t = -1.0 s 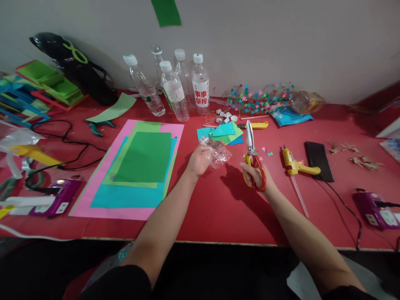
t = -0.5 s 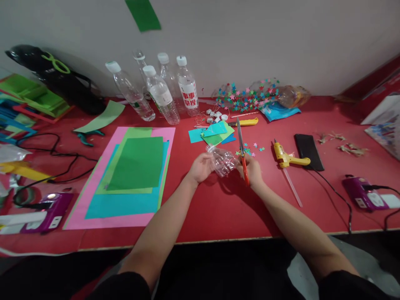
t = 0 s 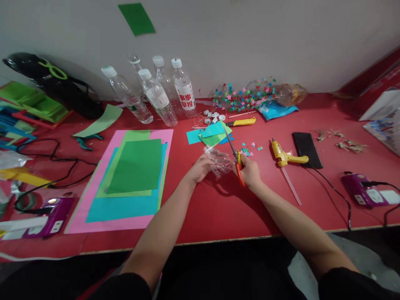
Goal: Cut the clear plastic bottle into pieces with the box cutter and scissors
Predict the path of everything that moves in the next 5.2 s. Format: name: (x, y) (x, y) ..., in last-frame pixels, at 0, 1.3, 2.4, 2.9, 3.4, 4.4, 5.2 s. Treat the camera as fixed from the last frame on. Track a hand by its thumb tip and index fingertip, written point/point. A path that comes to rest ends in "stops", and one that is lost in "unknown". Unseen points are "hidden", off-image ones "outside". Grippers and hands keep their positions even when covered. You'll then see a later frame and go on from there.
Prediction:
clear plastic bottle top section: (219, 162) (215, 167) (191, 149) (190, 153) (191, 154) hidden (193, 154)
scissors with red and yellow handles: (237, 160) (226, 163) (233, 173) (220, 176) (222, 178) stops
left hand: (216, 163)/(220, 154) (221, 158)/(217, 147) (190, 139)/(188, 143) (187, 144)/(188, 148) (187, 145)/(186, 147) unknown
right hand: (230, 164)/(241, 166) (227, 169)/(230, 168) (232, 187)/(246, 186) (218, 185)/(228, 191) (219, 191)/(231, 193) stops

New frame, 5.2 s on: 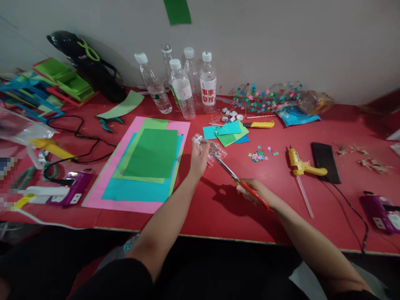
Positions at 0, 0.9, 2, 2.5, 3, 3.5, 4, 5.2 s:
clear plastic bottle top section: (211, 149) (218, 154) (218, 155) (219, 155) (220, 156) (220, 155) (208, 150) (232, 165)
scissors with red and yellow handles: (236, 178) (236, 178) (236, 178) (236, 177) (237, 177) (237, 178) (237, 176) (249, 165)
left hand: (211, 141)/(206, 142) (218, 145)/(213, 145) (217, 148)/(213, 144) (217, 150)/(214, 145) (220, 151)/(215, 147) (220, 151)/(217, 148) (210, 142)/(204, 142) (234, 166)/(229, 145)
right hand: (234, 188)/(245, 194) (232, 188)/(242, 194) (231, 188)/(244, 193) (232, 189)/(245, 194) (232, 189)/(245, 193) (232, 189)/(246, 193) (233, 187)/(244, 191) (243, 171)/(253, 174)

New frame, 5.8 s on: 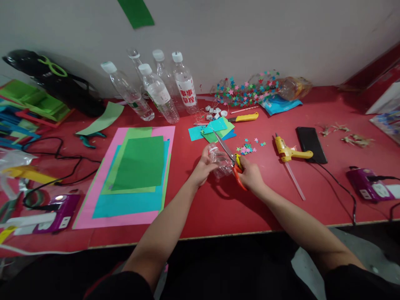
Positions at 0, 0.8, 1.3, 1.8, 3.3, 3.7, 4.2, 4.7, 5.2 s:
clear plastic bottle top section: (219, 162) (209, 158) (192, 150) (195, 150) (196, 150) (195, 150) (195, 150) (198, 152) (201, 152)
scissors with red and yellow handles: (234, 163) (235, 163) (234, 172) (227, 173) stops
left hand: (224, 163)/(216, 143) (211, 149)/(203, 145) (190, 143)/(182, 142) (194, 143)/(184, 139) (193, 144)/(182, 140) (192, 144)/(181, 139) (192, 143)/(182, 140) (196, 145)/(186, 140) (198, 146)/(188, 140)
right hand: (231, 168)/(239, 169) (227, 171)/(239, 172) (232, 186)/(246, 185) (226, 187)/(241, 188) (224, 184)/(238, 187) stops

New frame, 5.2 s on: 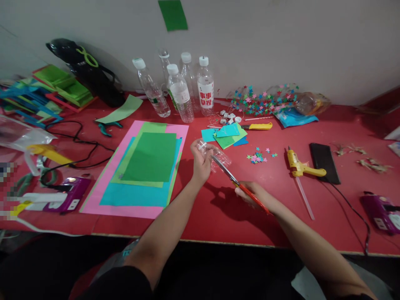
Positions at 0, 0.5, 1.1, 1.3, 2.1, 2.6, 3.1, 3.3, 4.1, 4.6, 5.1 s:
clear plastic bottle top section: (214, 155) (215, 156) (217, 156) (217, 157) (218, 158) (218, 158) (215, 155) (209, 153) (234, 165) (241, 163) (241, 162)
scissors with red and yellow handles: (234, 180) (234, 179) (234, 179) (235, 179) (237, 180) (237, 180) (234, 177) (240, 175) (246, 169) (258, 159) (274, 161)
left hand: (213, 149)/(203, 141) (214, 151)/(205, 142) (214, 152)/(206, 143) (216, 154)/(207, 143) (217, 155)/(208, 144) (216, 155)/(209, 144) (213, 149)/(204, 142) (211, 149)/(200, 141) (236, 160)/(229, 144) (238, 158)/(234, 144) (236, 160)/(230, 143)
right hand: (231, 191)/(245, 196) (231, 191)/(245, 195) (231, 190)/(245, 196) (232, 190)/(244, 196) (232, 191)/(246, 195) (232, 190)/(246, 195) (232, 192)/(243, 196) (235, 187)/(247, 190) (243, 177)/(252, 180) (254, 167)/(261, 170) (257, 167)/(261, 167)

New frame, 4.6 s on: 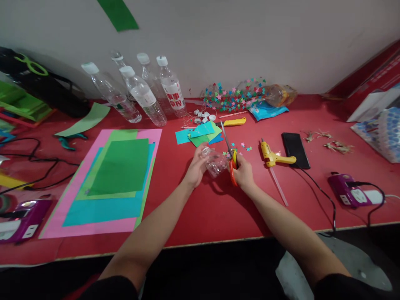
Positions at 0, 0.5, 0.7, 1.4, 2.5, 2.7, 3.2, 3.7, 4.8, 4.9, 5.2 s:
clear plastic bottle top section: (214, 161) (212, 159) (212, 159) (208, 166) (186, 157) (182, 154) (183, 155) stops
scissors with red and yellow handles: (230, 154) (243, 155) (237, 155) (216, 168) (224, 166) (221, 171) (217, 180) (216, 183) stops
left hand: (209, 156)/(207, 142) (206, 158)/(199, 142) (207, 159)/(198, 142) (215, 164)/(203, 149) (186, 148)/(182, 148) (182, 147)/(182, 150) (181, 149)/(177, 150) (181, 151)/(179, 152) (179, 149)/(175, 151) stops
right hand: (227, 162)/(234, 165) (227, 162)/(233, 162) (226, 163)/(233, 163) (217, 178)/(221, 175) (217, 180)/(229, 179) (214, 182)/(228, 184) (212, 192)/(231, 193) (209, 193)/(225, 197) stops

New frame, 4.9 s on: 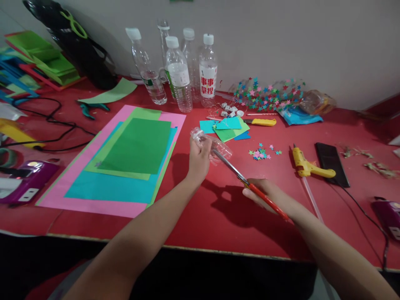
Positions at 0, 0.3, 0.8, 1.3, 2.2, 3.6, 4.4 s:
clear plastic bottle top section: (213, 147) (212, 147) (215, 148) (216, 149) (219, 152) (221, 153) (237, 165)
scissors with red and yellow handles: (244, 180) (243, 180) (243, 180) (243, 180) (243, 180) (242, 178) (262, 161)
left hand: (211, 136)/(205, 138) (209, 136)/(204, 138) (213, 136)/(207, 138) (214, 137)/(208, 138) (217, 142)/(210, 139) (218, 140)/(211, 139) (239, 163)/(230, 144)
right hand: (239, 194)/(255, 197) (237, 192)/(255, 198) (236, 193)/(253, 199) (237, 193)/(252, 198) (236, 194)/(253, 200) (236, 194)/(251, 199) (252, 173)/(262, 176)

